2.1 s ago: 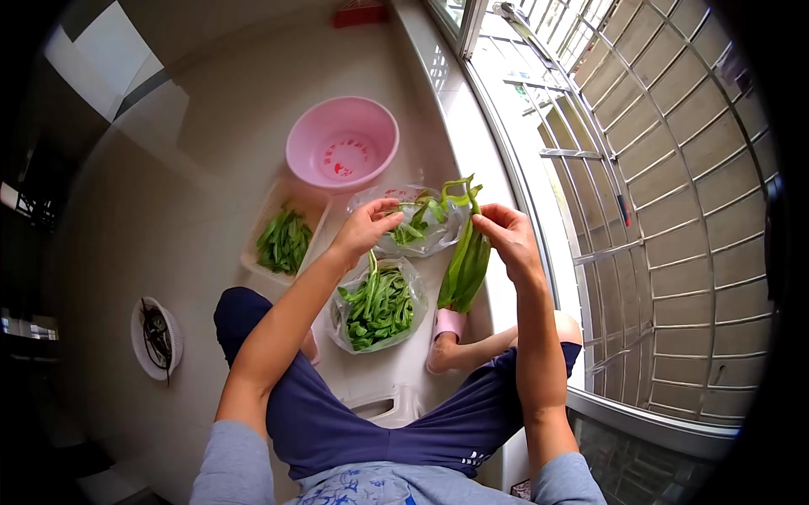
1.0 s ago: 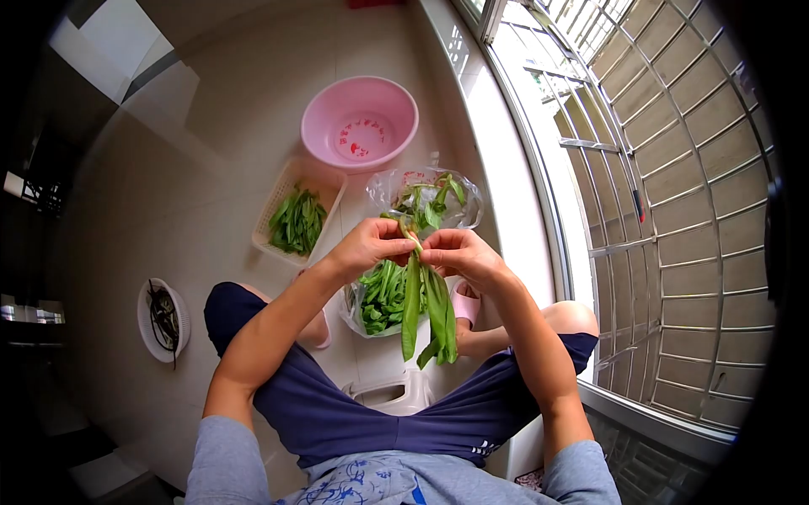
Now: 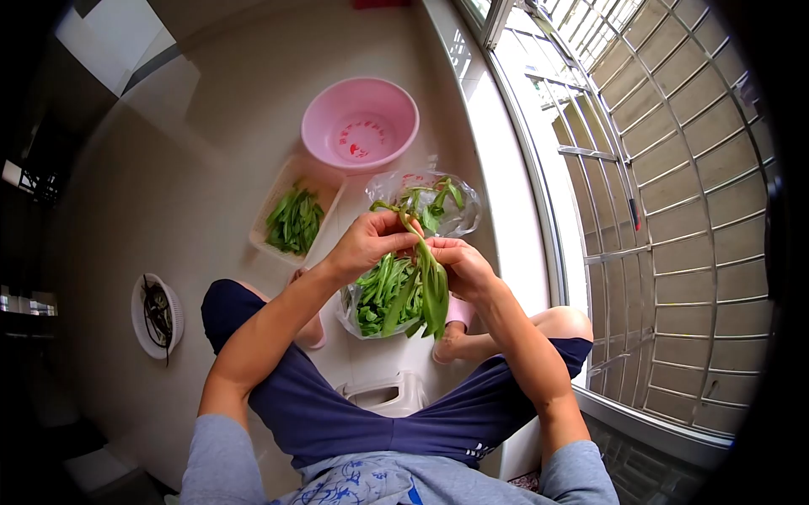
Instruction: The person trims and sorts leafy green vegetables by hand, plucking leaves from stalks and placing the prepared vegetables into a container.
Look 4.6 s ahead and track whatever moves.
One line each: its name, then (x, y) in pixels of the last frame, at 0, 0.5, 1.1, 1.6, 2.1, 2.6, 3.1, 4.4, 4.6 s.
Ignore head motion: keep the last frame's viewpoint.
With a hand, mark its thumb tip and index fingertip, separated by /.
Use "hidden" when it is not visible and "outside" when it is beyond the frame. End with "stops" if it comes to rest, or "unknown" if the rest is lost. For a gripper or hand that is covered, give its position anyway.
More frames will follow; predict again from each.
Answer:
leafy green vegetable stalk: (426, 263) (412, 273) (399, 290) (412, 283) (404, 276) (407, 280) (400, 284) (400, 265) (405, 266)
bunch of loose green leaves: hidden (469, 289) (452, 292) (445, 288) (462, 305) (460, 304) (454, 298) stops
left hand: (417, 238)/(422, 237) (406, 233)/(409, 233) (406, 241)/(410, 245) (410, 231)/(416, 235) (394, 221)/(395, 227) (411, 255)/(410, 254) (407, 260)/(404, 262) (397, 236)/(405, 235) (401, 236)/(409, 236)
right hand: (427, 247)/(417, 251) (433, 234)/(432, 238) (418, 250)/(417, 259) (428, 237)/(424, 242) (412, 265)/(417, 268) (415, 265)/(419, 272) (418, 265)/(415, 273) (413, 257)/(413, 264) (412, 258)/(417, 264)

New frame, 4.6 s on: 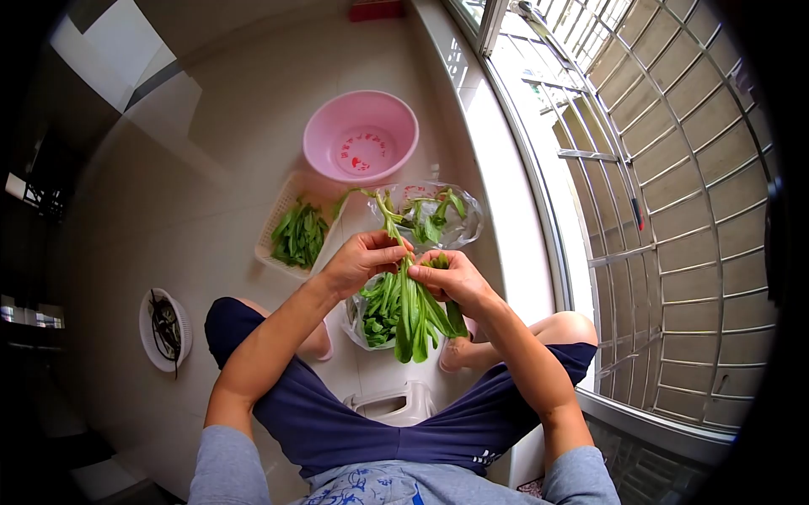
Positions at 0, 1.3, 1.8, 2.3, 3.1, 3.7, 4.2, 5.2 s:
leafy green vegetable stalk: (406, 278) (406, 276) (415, 279) (409, 276) (411, 283) (405, 282) (385, 269) (361, 259)
bunch of loose green leaves: (453, 311) (441, 321) (436, 319) (437, 282) (443, 315) (452, 304) (471, 303) (466, 215)
left hand: (401, 249)/(409, 248) (397, 255)/(406, 253) (408, 261)/(415, 258) (401, 258)/(404, 254) (403, 263)/(407, 263) (400, 263)/(404, 263) (375, 247)/(375, 247) (340, 241)/(345, 241)
right hand: (412, 270)/(418, 276) (412, 273)/(404, 277) (420, 271)/(411, 272) (426, 252)/(419, 256) (418, 268)/(414, 276) (415, 270)/(412, 274) (423, 289)/(429, 297) (450, 210)/(452, 205)

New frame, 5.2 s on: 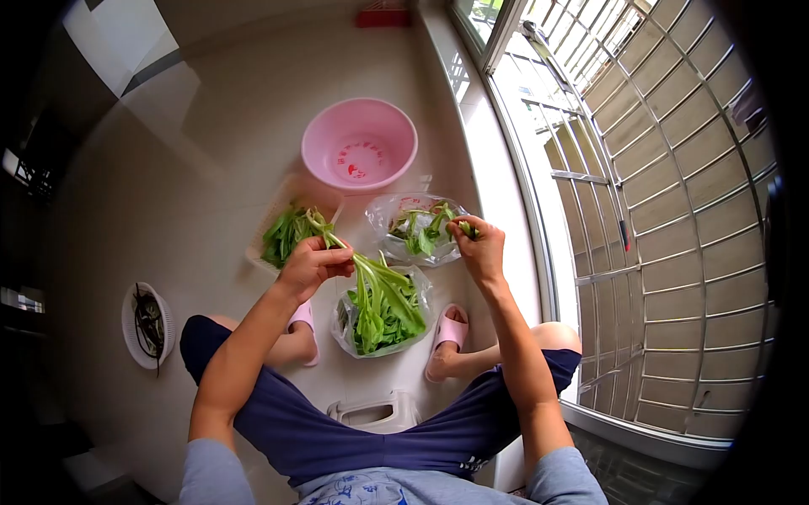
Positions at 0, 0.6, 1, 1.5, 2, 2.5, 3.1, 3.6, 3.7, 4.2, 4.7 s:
leafy green vegetable stalk: (365, 269) (369, 270) (378, 290) (377, 290) (382, 285) (381, 293) (387, 285) (377, 278) (377, 279) (375, 274) (291, 232)
bunch of loose green leaves: (468, 231) (458, 274) (429, 313) (415, 322) (416, 308) (426, 313) (420, 310) (412, 314) (415, 315) (410, 311) (367, 284)
left hand: (346, 249)/(349, 250) (352, 253)/(356, 252) (369, 270)/(375, 267) (372, 272)/(377, 271) (372, 264)/(375, 262) (373, 270)/(377, 267) (366, 262)/(375, 256) (357, 259)/(368, 251) (357, 259)/(368, 251) (368, 262)/(375, 254) (304, 242)/(308, 245)
right hand: (453, 225)/(454, 220) (426, 236)/(420, 237) (384, 278)/(386, 288) (383, 280)/(382, 287) (387, 267)/(384, 276) (386, 283)/(386, 291) (394, 271)/(387, 275) (394, 266)/(387, 267) (392, 266)/(383, 269) (380, 269)/(379, 273) (364, 233)/(354, 238)

